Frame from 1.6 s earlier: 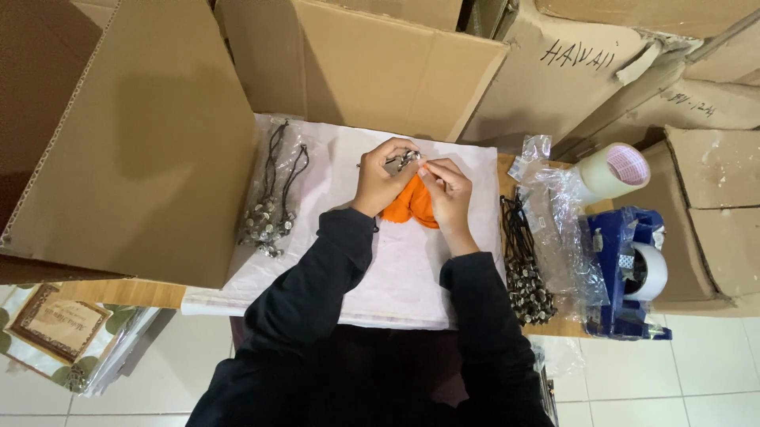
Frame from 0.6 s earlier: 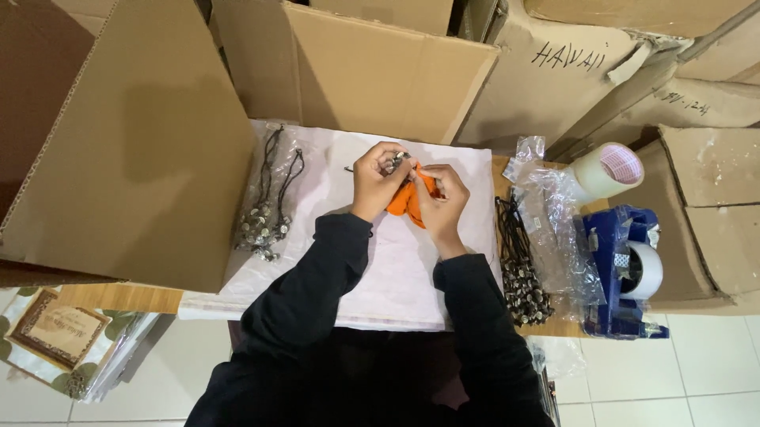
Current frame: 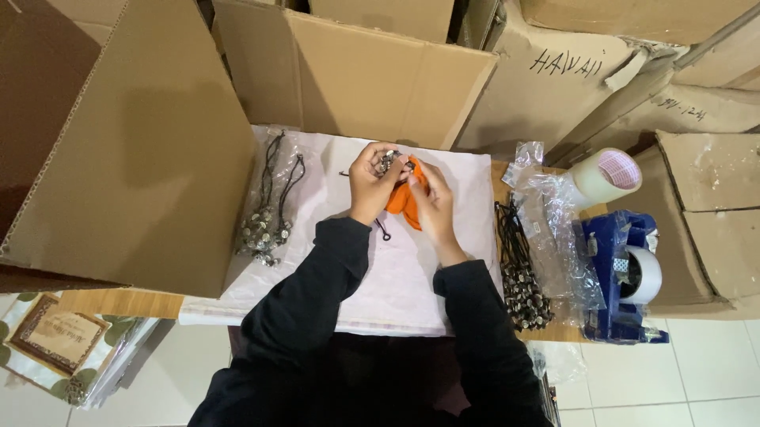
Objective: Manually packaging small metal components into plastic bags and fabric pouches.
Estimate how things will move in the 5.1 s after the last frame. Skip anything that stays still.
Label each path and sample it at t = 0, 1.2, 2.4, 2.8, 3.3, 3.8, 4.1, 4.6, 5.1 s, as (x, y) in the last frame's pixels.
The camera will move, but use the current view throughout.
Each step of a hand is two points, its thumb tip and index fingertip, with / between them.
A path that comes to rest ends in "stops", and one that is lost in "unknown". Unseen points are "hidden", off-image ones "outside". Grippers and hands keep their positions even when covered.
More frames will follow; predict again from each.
left hand: (402, 159)/(396, 150) (396, 157)/(387, 149) (405, 163)/(394, 155) (390, 150)/(377, 142) (401, 157)/(390, 149) (395, 154)/(383, 146) (394, 151)/(381, 145) (398, 156)/(387, 149) (403, 159)/(396, 148)
right hand: (410, 178)/(414, 157) (418, 175)/(421, 174) (413, 177)/(410, 175) (420, 170)/(419, 167) (398, 185)/(414, 177) (405, 182)/(413, 175) (429, 171)/(441, 178) (415, 185)/(411, 177) (408, 184)/(417, 183)

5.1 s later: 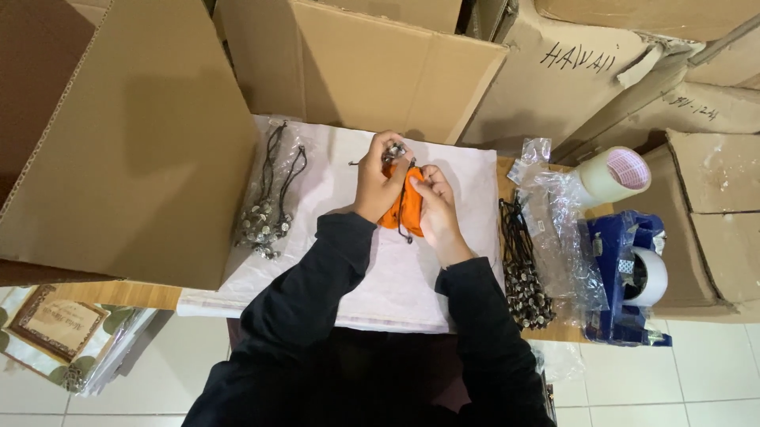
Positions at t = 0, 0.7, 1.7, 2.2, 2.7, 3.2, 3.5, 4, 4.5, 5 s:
orange cloth: (405, 202) (403, 204) (410, 203) (410, 202) (409, 203) (408, 203) (413, 199) (409, 198) (409, 200) (421, 191)
left hand: (407, 153)/(400, 141) (419, 168)/(424, 160) (418, 158)/(411, 160) (426, 169)/(424, 152) (411, 161)/(415, 150) (413, 162)/(415, 154) (413, 161)/(412, 153) (408, 161)/(406, 150) (413, 161)/(407, 146) (412, 166)/(406, 149)
right hand: (412, 179)/(420, 178) (415, 182)/(431, 187) (417, 178)/(426, 170) (433, 171)/(428, 167) (421, 171)/(425, 165) (428, 172)/(426, 164) (446, 169)/(444, 164) (413, 174)/(415, 162) (415, 174)/(420, 163) (448, 164)/(440, 155)

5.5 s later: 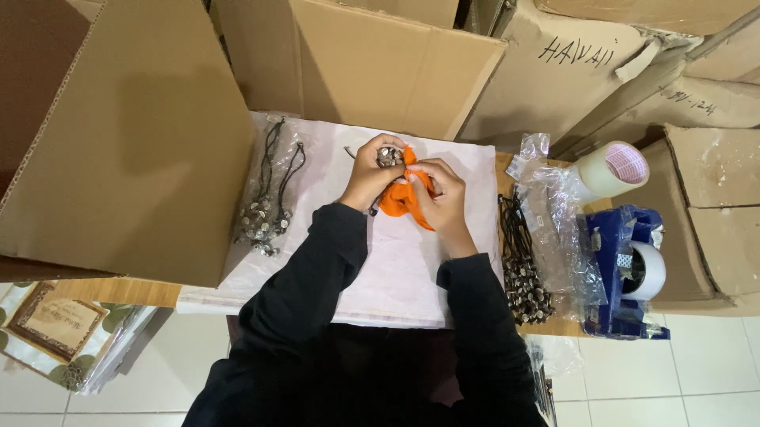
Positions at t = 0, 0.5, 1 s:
right hand: (411, 174)/(409, 165) (410, 174)/(419, 157) (434, 160)/(430, 171)

